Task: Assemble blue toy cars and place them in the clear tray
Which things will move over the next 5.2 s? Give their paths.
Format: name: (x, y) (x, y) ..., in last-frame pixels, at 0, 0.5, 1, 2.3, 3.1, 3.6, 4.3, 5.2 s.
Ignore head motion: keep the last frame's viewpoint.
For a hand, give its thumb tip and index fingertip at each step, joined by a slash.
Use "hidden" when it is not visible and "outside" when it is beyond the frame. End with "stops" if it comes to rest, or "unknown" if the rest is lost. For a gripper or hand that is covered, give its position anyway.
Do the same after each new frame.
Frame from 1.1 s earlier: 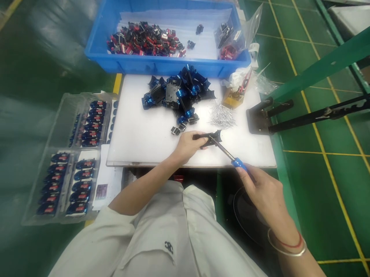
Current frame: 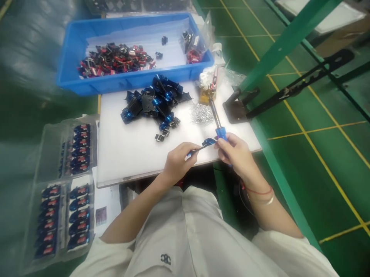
blue and black toy car body: (201, 148) (206, 150) (198, 143) (201, 148) (192, 145) (177, 149) (100, 157) (145, 147)
blue-handled soldering iron: (221, 133) (224, 135) (225, 138) (223, 147) (209, 142) (205, 143) (234, 145) (240, 136)
left hand: (196, 153)/(201, 150) (203, 162)/(206, 164) (199, 156)/(186, 135) (196, 152)/(191, 148) (184, 151)/(182, 140) (173, 152)/(168, 144) (94, 162)/(90, 154) (140, 148)/(135, 142)
right hand: (216, 137)/(218, 145) (213, 145)/(215, 142) (213, 147)/(217, 144) (208, 151)/(215, 151) (200, 149)/(206, 148) (201, 147)/(203, 147) (232, 147)/(237, 152) (230, 139)/(232, 142)

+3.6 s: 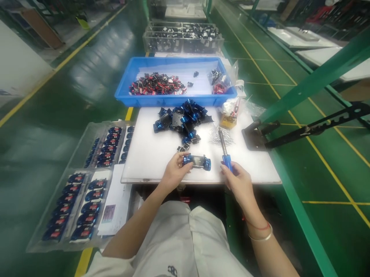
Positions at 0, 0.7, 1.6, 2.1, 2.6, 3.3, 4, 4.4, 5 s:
blue and black toy car body: (197, 162) (134, 155) (168, 154) (168, 156) (170, 157) (178, 165) (187, 165) (195, 163) (202, 164)
blue-handled soldering iron: (227, 160) (254, 169) (260, 163) (201, 132) (218, 153) (220, 153) (222, 156) (223, 158) (218, 166)
small red car interior piece: hidden hidden hidden hidden hidden hidden hidden (213, 161) (206, 166)
left hand: (194, 163)/(190, 155) (131, 157)/(127, 150) (166, 154)/(161, 148) (166, 156)/(162, 150) (168, 157)/(164, 150) (176, 164)/(172, 156) (186, 166)/(182, 155) (194, 166)/(190, 156) (200, 172)/(199, 156)
right hand: (221, 164)/(221, 165) (250, 171)/(254, 177) (248, 163)/(250, 167) (195, 138)/(197, 138) (214, 157)/(212, 154) (215, 156)/(214, 155) (216, 159)/(218, 161) (211, 163)/(212, 162) (206, 166)/(207, 165)

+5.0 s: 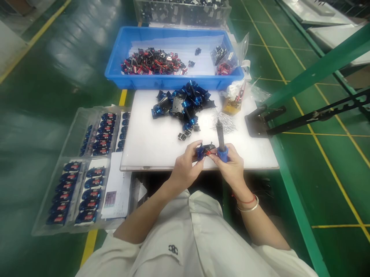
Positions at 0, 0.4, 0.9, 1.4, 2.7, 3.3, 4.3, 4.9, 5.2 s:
blue and black toy car body: (205, 151) (205, 153) (204, 156) (198, 155) (205, 148) (204, 140) stops
blue-handled soldering iron: (223, 152) (224, 153) (222, 150) (213, 150) (223, 138) (232, 140) (231, 168) stops
left hand: (203, 159)/(202, 143) (205, 162)/(205, 145) (202, 160)/(201, 149) (205, 162)/(201, 156) (211, 150)/(206, 146) (205, 142)/(201, 136) stops
right hand: (210, 153)/(210, 151) (210, 154)/(211, 153) (210, 154)/(208, 154) (205, 155)/(201, 157) (215, 145)/(212, 144) (225, 145)/(224, 144) (233, 170)/(228, 169) (235, 170)/(229, 170) (236, 170)/(232, 169)

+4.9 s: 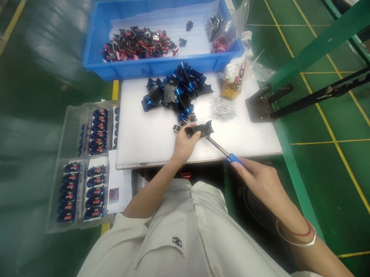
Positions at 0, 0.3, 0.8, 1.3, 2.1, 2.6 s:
blue and black toy car body: (199, 130) (199, 130) (200, 130) (199, 131) (217, 152) (214, 139)
blue-handled soldering iron: (232, 158) (234, 158) (231, 156) (239, 155) (239, 127) (238, 126)
small red car interior piece: hidden hidden hidden hidden (221, 147) (217, 135)
left hand: (199, 132)/(197, 125) (199, 132)/(197, 125) (199, 132)/(197, 125) (199, 132)/(197, 125) (211, 154)/(221, 146) (207, 149)/(214, 133)
right hand: (235, 162)/(229, 161) (237, 161)/(232, 160) (234, 158)/(228, 159) (242, 159)/(239, 163) (227, 134)/(232, 137) (227, 129)/(227, 131)

